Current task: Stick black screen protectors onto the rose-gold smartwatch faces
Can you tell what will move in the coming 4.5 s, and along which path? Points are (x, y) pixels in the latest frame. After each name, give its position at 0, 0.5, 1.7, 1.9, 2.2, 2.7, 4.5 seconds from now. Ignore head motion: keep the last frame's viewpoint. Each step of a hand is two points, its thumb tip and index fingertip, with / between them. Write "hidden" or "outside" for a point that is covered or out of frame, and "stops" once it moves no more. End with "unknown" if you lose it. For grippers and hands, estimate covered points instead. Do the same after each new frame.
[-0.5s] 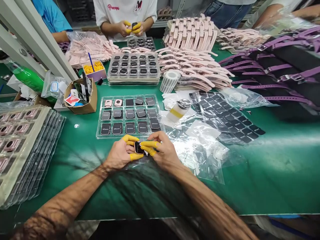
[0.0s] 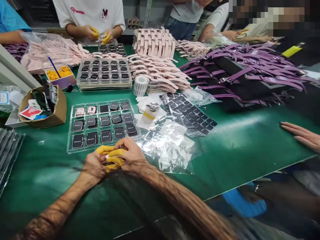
rose-gold smartwatch body: (112, 159) (107, 159) (106, 152) (107, 151) (114, 156) (115, 158) (99, 119)
small white wiping cloth: (109, 157) (110, 158) (124, 148) (124, 148) hidden hidden hidden
small clear sheet of black screen protectors: hidden hidden (108, 172) (120, 176) (120, 176) (120, 176) (112, 173)
black screen protector: hidden hidden hidden (118, 165) (115, 156) (115, 158) (99, 118)
right hand: (114, 156)/(109, 157) (116, 155)/(115, 155) (121, 158)/(119, 157) (127, 162)/(129, 163) (115, 157)/(122, 150) (114, 159)/(120, 152) (115, 158)/(108, 151)

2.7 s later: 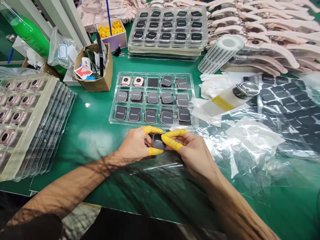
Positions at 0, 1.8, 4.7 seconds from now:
rose-gold smartwatch body: (158, 141) (138, 89) (153, 79)
black screen protector: (158, 141) (138, 88) (153, 79)
left hand: (160, 153)/(163, 135) (153, 86)/(152, 85) unknown
right hand: (160, 142)/(164, 137) (162, 142)/(157, 132) (167, 145)/(161, 144)

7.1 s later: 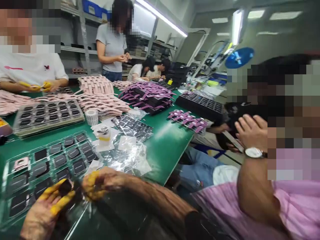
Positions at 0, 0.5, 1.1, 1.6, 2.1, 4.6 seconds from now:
rose-gold smartwatch body: hidden hidden (82, 192) (84, 193) (84, 194) (46, 158)
rose-gold smartwatch body: (21, 164) (21, 164) (21, 164) (21, 164) (21, 164) (65, 193)

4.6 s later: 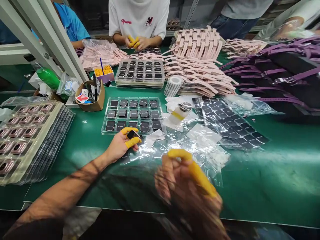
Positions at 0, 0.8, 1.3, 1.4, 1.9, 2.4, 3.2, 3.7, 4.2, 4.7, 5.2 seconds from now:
rose-gold smartwatch body: (133, 136) (136, 138) (139, 142) (139, 142) (139, 144) (139, 145) (127, 125) (124, 124) (135, 138) (142, 147) (140, 147)
small white wiping cloth: (154, 137) (154, 137) (148, 134) (144, 131) (139, 140) (138, 143) (149, 139) (149, 139) (149, 139) hidden hidden
small clear sheet of black screen protectors: (138, 156) (138, 156) (138, 156) (138, 156) hidden hidden (126, 153) (127, 149) (131, 160) (140, 160) (140, 160)
black screen protector: hidden hidden hidden hidden hidden hidden hidden hidden (132, 178) (142, 146) (141, 147)
left hand: (142, 137)/(136, 132) (143, 141)/(139, 134) (144, 151)/(141, 137) (143, 152)/(142, 139) (142, 153)/(142, 140) (142, 152)/(142, 139) (131, 131)/(129, 121) (129, 132)/(127, 121) (140, 148)/(136, 132) (142, 156)/(142, 150) (143, 156)/(140, 155)
right hand: (152, 188)/(150, 156) (168, 135)/(169, 138) (157, 136)/(157, 136) (150, 141)/(150, 140) (142, 142)/(141, 141) (140, 142)/(140, 143) (129, 159)/(125, 150) (128, 149)/(128, 148) (142, 171)/(139, 178) (141, 146)/(146, 142) (140, 145)/(145, 143)

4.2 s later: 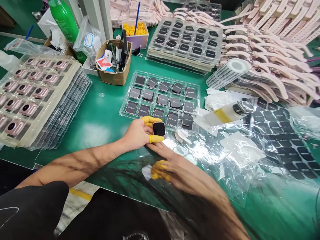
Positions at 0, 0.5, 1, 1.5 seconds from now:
rose-gold smartwatch body: (159, 129) (164, 140) stops
small clear sheet of black screen protectors: (149, 153) (166, 159) stops
black screen protector: (147, 172) (167, 141) (163, 141) (162, 140)
left hand: (164, 142)/(161, 122) (160, 150)/(161, 143) (162, 151)/(159, 148) (169, 151)/(166, 136)
right hand: (160, 168)/(155, 174) (169, 141)/(171, 137) (167, 140)/(169, 137) (170, 135)/(170, 131)

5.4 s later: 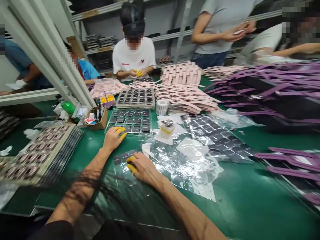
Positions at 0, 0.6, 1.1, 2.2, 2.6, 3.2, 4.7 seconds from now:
rose-gold smartwatch body: hidden hidden hidden (131, 170) (127, 168) (124, 170) (171, 156)
small white wiping cloth: (147, 149) (147, 149) (147, 149) (147, 149) (147, 149) (155, 149) (180, 142)
small clear sheet of black screen protectors: (125, 163) (126, 171) (127, 176) (147, 172) (147, 169) (150, 160) (150, 160)
clear tray of rose-gold watch bodies: (35, 150) (36, 149) (37, 148) (111, 157) (106, 155) (104, 152) (104, 152)
right hand: (129, 166)/(127, 163) (133, 170)/(131, 170) (133, 171)/(136, 174) (161, 180)/(160, 175) (162, 183)/(168, 179) (147, 150)/(148, 151) (177, 143)/(178, 140)

